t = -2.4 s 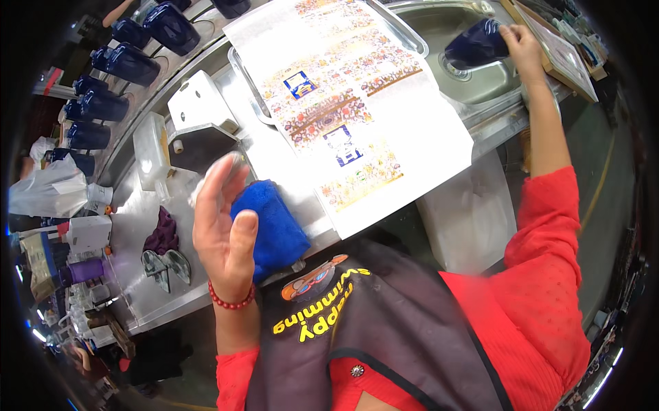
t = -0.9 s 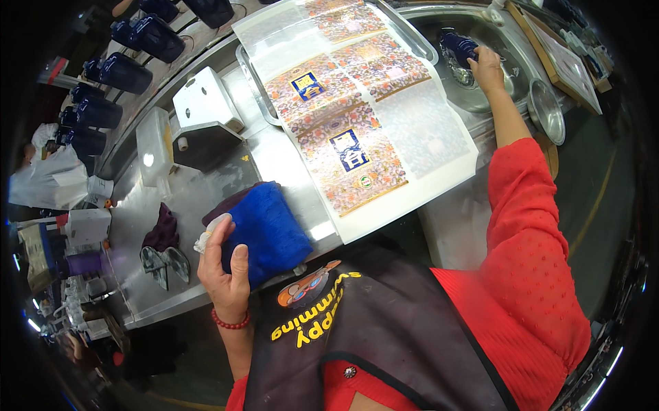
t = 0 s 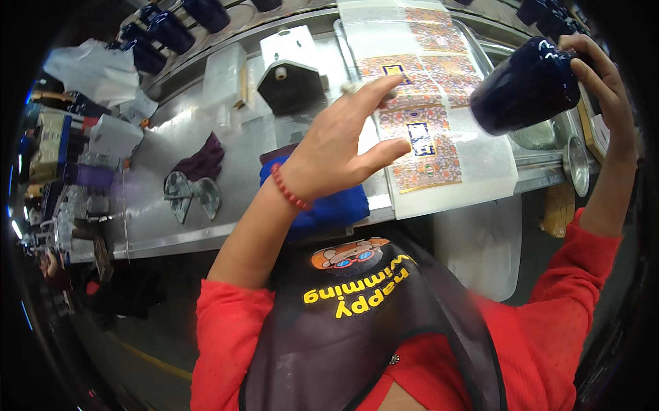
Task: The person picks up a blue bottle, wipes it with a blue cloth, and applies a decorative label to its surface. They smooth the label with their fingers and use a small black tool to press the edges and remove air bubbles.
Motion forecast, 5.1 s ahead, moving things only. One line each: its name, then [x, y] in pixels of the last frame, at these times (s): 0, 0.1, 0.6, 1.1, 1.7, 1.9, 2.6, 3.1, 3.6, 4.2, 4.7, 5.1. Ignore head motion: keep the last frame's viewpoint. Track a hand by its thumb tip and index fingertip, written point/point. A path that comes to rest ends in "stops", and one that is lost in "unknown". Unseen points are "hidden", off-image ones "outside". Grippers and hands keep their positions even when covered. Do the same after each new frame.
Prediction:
dark blue glossy bottle: [525, 87] [468, 95] [308, 144] [308, 136] [311, 138] [312, 140] [305, 130] [293, 132] [292, 134] [294, 137] stops
left hand: [399, 148]/[398, 80] [422, 151]/[396, 47] [275, 115]/[298, 119] [263, 103]/[294, 100] [273, 109]/[303, 107] [274, 109]/[303, 105] [271, 139]/[262, 107] [302, 189]/[253, 138] [303, 196]/[262, 152] [310, 200]/[262, 152] [361, 161]/[369, 133] [344, 139]/[341, 126]
right hand: [573, 61]/[560, 46] [523, 48]/[499, 33] [313, 72]/[302, 78] [312, 74]/[302, 75] [322, 88]/[320, 79] [329, 113]/[327, 84] [331, 185]/[328, 129] [325, 195]/[326, 122] [320, 195]/[310, 135] [391, 150]/[384, 126] [434, 116]/[428, 108] [432, 128]/[430, 122]

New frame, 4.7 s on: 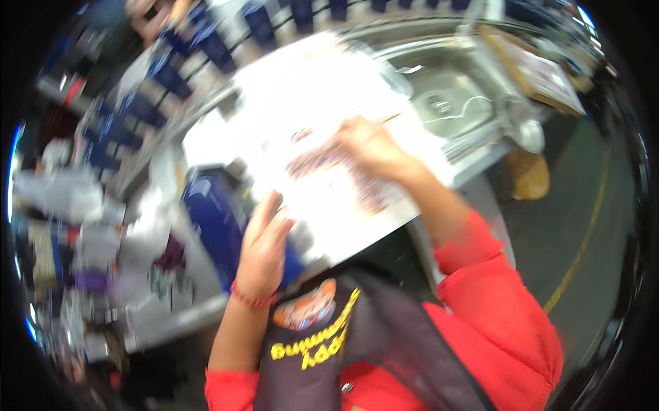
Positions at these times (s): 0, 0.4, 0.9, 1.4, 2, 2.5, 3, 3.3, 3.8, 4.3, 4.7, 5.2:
floral decal label with blue and gold panel: [335, 187] [335, 187] [335, 187] [335, 187] [335, 187] [335, 187] [335, 187] [335, 187] [341, 195] [406, 90] [439, 108] [455, 90]
left hand: [285, 224]/[285, 196] [272, 206]/[272, 192] [277, 195]/[283, 186] [313, 187]/[297, 196] [296, 183]/[284, 184] [298, 188]/[285, 179] [289, 182]/[277, 181] [297, 185]/[290, 181] [311, 193]/[306, 189] [281, 207]/[275, 193] [197, 259]/[192, 247] [263, 276]/[212, 239]
right hand: [348, 150]/[340, 145] [349, 163]/[347, 158] [357, 185]/[353, 183] [379, 184]/[370, 168] [378, 183]/[371, 166] [358, 167]/[343, 141] [359, 172]/[345, 150] [357, 166]/[341, 144] [344, 171]/[345, 163] [424, 64]/[428, 72] [445, 99]/[453, 100] [467, 71]/[471, 67]

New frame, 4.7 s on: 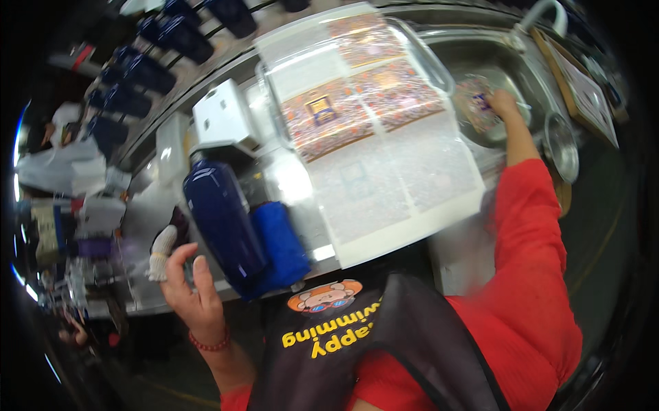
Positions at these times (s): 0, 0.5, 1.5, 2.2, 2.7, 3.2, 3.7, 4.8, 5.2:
dark blue glossy bottle: [223, 224] [235, 216] [224, 222] stops
floral decal label with blue and gold panel: [479, 104] [500, 90] [268, 161] [211, 278] [212, 279] [238, 215] [238, 214] [234, 219] [233, 220]
left hand: [195, 258]/[190, 243] [265, 271]/[213, 232] [251, 271]/[199, 234] [210, 268]/[189, 267] [167, 248]/[168, 250] [196, 186]/[200, 192] [195, 180]/[201, 187] [231, 242]/[196, 192] [228, 241]/[197, 191]
right hand: [486, 95]/[494, 98] [516, 73]/[521, 70] [281, 91]/[297, 84] [207, 251]/[204, 253] [203, 226]/[214, 206] [233, 163]/[251, 157] [233, 164]/[249, 160] [246, 214]/[245, 163] [242, 217]/[241, 164]

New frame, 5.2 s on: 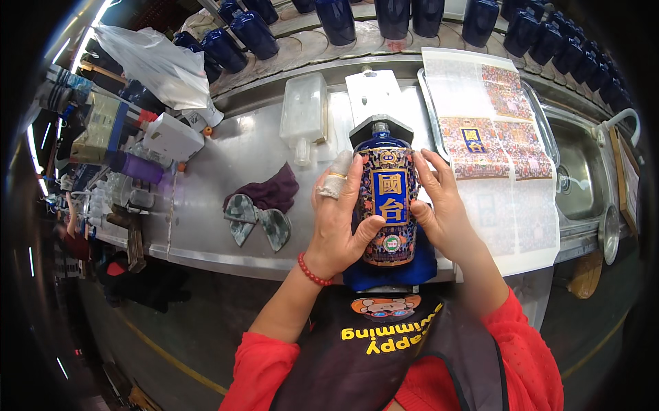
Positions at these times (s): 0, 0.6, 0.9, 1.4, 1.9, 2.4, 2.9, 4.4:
dark blue glossy bottle: [386, 201] [385, 200] [385, 199] [384, 200] [385, 199] [386, 200] [386, 200] [370, 135]
floral decal label with blue and gold panel: [389, 203] [388, 201] [388, 198] [387, 199] [388, 198] [390, 201] [389, 201] [370, 133]
left hand: [387, 223]/[357, 159] [385, 226]/[353, 156] [377, 237]/[349, 163] [379, 244]/[348, 163] [376, 254]/[346, 167] unknown
right hand: [406, 204]/[412, 155] [407, 209]/[414, 155] [410, 225]/[414, 166] [407, 233]/[412, 165] [406, 252]/[411, 169] [405, 225]/[413, 154] [405, 226]/[414, 151] [400, 185]/[413, 159]

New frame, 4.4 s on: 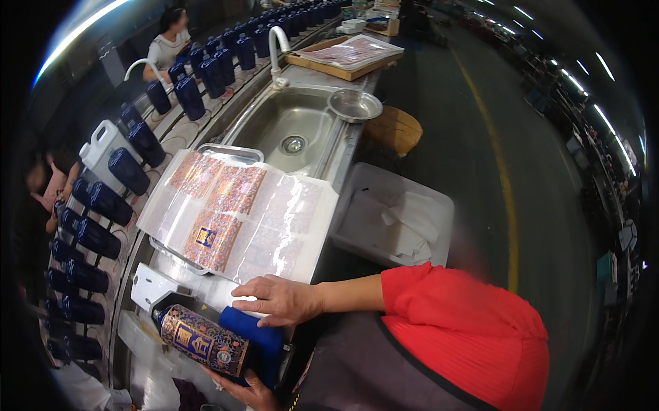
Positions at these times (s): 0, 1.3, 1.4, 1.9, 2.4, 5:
dark blue glossy bottle: [204, 341] [203, 348] [203, 350] [199, 349] [203, 351] [215, 374]
floral decal label with blue and gold panel: [202, 340] [198, 351] [197, 353] [191, 351] [195, 354] [208, 381]
left hand: [247, 371]/[202, 364] [259, 373]/[212, 376] [260, 372]/[213, 378] [250, 378]/[213, 378] [257, 377]/[216, 381] [290, 392]/[240, 408]
right hand: [265, 328]/[238, 306] [286, 312]/[278, 306] [286, 313]/[279, 306] [288, 311]/[280, 304] [294, 306]/[286, 300] [311, 317]/[306, 311]

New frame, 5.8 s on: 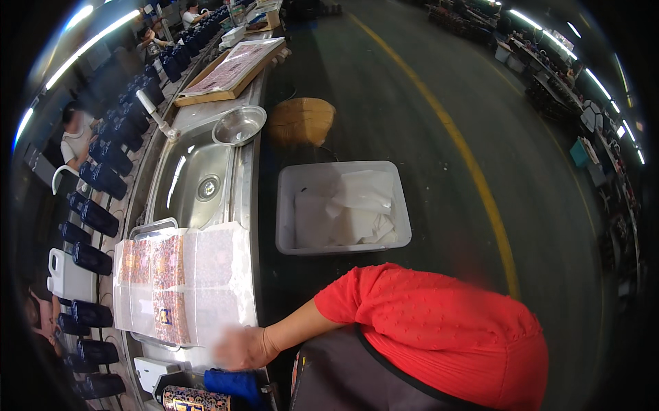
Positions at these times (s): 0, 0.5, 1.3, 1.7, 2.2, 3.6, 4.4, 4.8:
right hand: [239, 367]/[239, 362] [247, 363]/[234, 361] [246, 349]/[237, 354] [293, 331]/[286, 345] [312, 280]/[310, 278] [301, 274]/[300, 272] [288, 271]/[287, 269] [297, 266]/[295, 264]

